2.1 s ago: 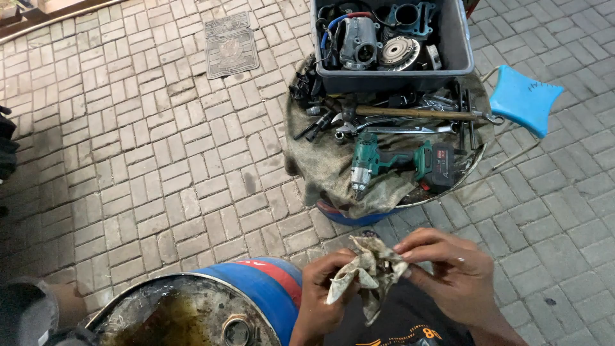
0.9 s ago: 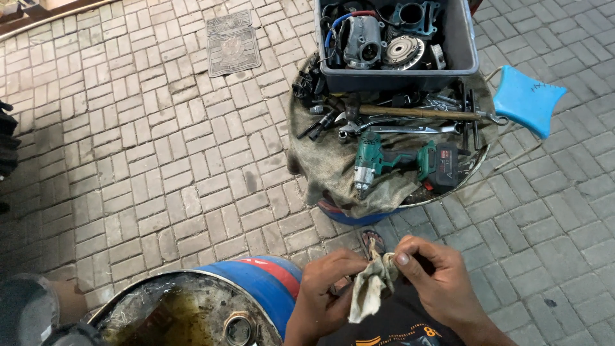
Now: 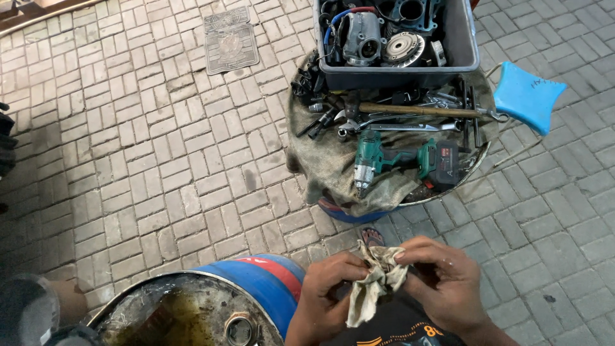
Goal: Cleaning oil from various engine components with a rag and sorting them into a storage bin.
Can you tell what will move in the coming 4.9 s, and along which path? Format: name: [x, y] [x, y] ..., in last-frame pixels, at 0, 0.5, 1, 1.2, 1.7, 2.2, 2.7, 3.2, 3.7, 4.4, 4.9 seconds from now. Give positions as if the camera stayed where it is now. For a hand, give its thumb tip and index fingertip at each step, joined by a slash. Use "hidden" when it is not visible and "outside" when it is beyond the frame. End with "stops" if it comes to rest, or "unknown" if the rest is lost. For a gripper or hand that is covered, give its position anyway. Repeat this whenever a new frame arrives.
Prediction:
stained beige rag: [375, 279] [365, 266] [362, 281] [362, 282] [367, 291] [370, 292] [377, 276] [380, 290] [378, 251] [422, 170] [453, 145]
small metal engine part: [388, 260] [389, 260] [386, 268] [386, 269] [398, 281] [401, 282] [395, 265] hidden hidden hidden hidden
left hand: [368, 286]/[367, 280] [362, 274]/[360, 263] [360, 287]/[362, 273] [361, 286]/[360, 275] [373, 296]/[373, 282] [377, 300]/[378, 284] [374, 286]/[374, 278] [380, 292]/[376, 291] [355, 247]/[351, 238] [417, 173]/[418, 175] [454, 140]/[454, 129]
right hand: [396, 270]/[397, 263] [409, 277]/[403, 275] [384, 284]/[387, 283] [393, 274]/[384, 252] [398, 291]/[394, 274] [396, 288]/[399, 282] [416, 263]/[416, 270] [395, 279]/[401, 272] [416, 239]/[421, 234] [450, 181]/[458, 165] [463, 144]/[470, 131]

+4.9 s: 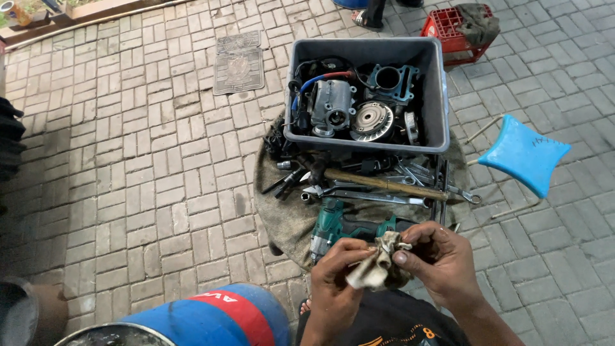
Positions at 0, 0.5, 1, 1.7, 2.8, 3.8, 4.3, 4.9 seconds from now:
stained beige rag: [381, 262] [399, 260] [392, 262] [380, 256] [387, 251] [308, 273] [303, 301] [274, 330]
small metal engine part: hidden hidden hidden [387, 245] [399, 250] [419, 211] [428, 106] hidden
left hand: [375, 265]/[376, 253] [390, 256]/[397, 246] [383, 263]/[388, 255] [362, 253]/[360, 246] [374, 248]/[378, 260] [283, 258]/[300, 253] [297, 285]/[292, 285] [268, 314]/[268, 321]
right hand: [397, 257]/[407, 242] [419, 230]/[411, 230] [419, 233]/[419, 249] [419, 258]/[424, 257] [418, 242]/[401, 239] [421, 213]/[417, 212] [428, 104]/[436, 104] [383, 124]/[399, 144]

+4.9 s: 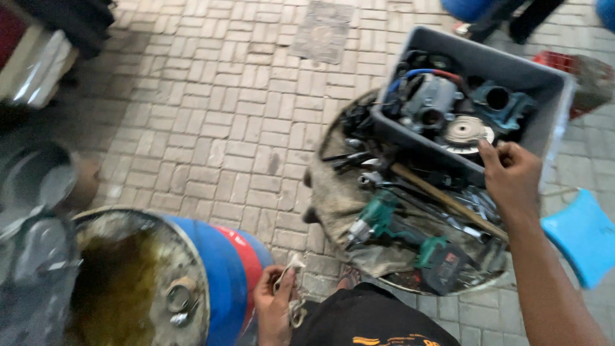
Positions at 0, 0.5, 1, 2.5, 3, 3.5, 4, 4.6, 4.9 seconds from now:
stained beige rag: [292, 286] outside outside outside [161, 339] outside outside outside outside
small steel nut: hidden hidden outside [109, 345] [158, 316] hidden hidden hidden hidden
left hand: [291, 270]/[288, 276] [174, 344]/[174, 341] outside outside/[156, 327] [166, 313]/[169, 309] outside outside outside outside
right hand: [483, 142]/[491, 168] [209, 323]/[214, 322] outside outside [159, 336]/[152, 330] outside outside outside outside

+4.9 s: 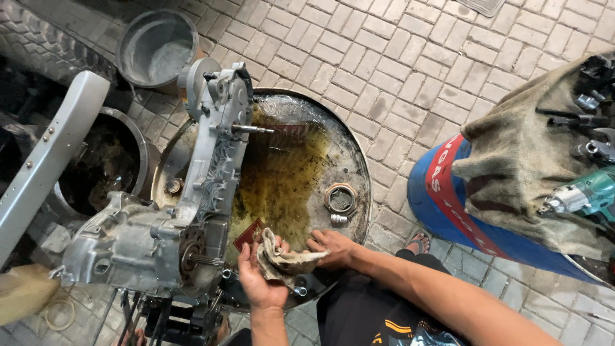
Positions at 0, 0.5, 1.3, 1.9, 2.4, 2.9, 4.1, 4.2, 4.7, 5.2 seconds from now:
stained beige rag: [281, 259] [295, 244] [474, 209] [571, 241] [539, 199] [520, 139] [582, 187] [577, 201] [602, 204] [604, 193]
handful of steel bolts: hidden hidden [539, 196] outside [572, 171] hidden [571, 141] stops
left hand: [246, 245]/[268, 237] [282, 251]/[276, 227] [458, 199]/[462, 174] [568, 225]/[563, 212] [534, 188]/[529, 174] [516, 126]/[515, 117] [573, 188]/[571, 178] [556, 190]/[549, 181] [603, 205]/[595, 197] [605, 182]/[597, 179]
right hand: [309, 255]/[313, 254] [321, 244]/[318, 238] [559, 159]/[559, 198] outside [592, 150]/[596, 156] [539, 137]/[548, 144] [609, 169]/outside [603, 181]/[601, 194] outside [607, 191]/outside

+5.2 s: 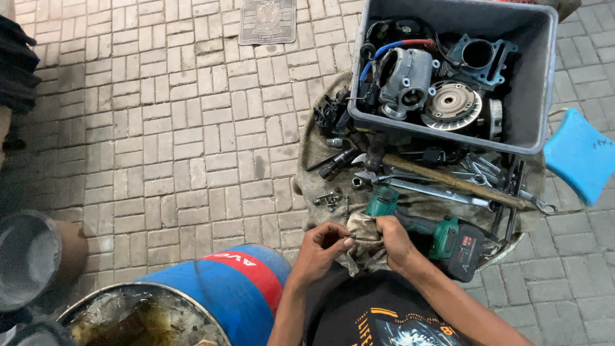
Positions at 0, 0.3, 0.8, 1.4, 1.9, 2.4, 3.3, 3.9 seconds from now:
stained beige rag: [363, 241] [361, 240] [371, 223] [377, 240] [377, 241] [369, 230] [353, 228] [355, 230]
small steel bolt: hidden [350, 224] [371, 243] hidden hidden hidden hidden hidden
left hand: [352, 241]/[348, 239] [354, 230]/[347, 228] [367, 248]/[369, 223] [352, 236]/[356, 230] [369, 239]/[375, 231] [373, 226]/[379, 215] [354, 229]/[357, 217] [356, 221]/[358, 216]
right hand: [373, 228]/[381, 235] [362, 212]/[357, 222] [369, 242]/[361, 225] [399, 224]/[384, 213] [381, 220]/[379, 208] [380, 222]/[380, 221] [371, 231]/[368, 211] [366, 226]/[364, 214]

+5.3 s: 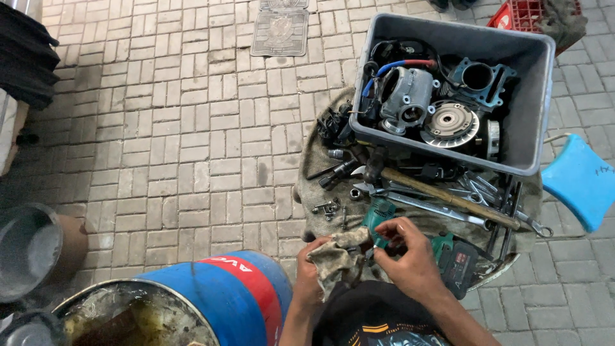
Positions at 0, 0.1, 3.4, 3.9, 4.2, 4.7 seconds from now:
stained beige rag: [338, 258] [340, 259] [260, 246] [265, 241] [257, 239] [287, 219]
left hand: [346, 257]/[340, 247] [350, 261]/[343, 250] [247, 244]/[255, 224] [251, 234]/[268, 219] [247, 230]/[267, 214] [262, 215]/[291, 205]
right hand: [377, 250]/[377, 234] [372, 254]/[369, 244] unknown

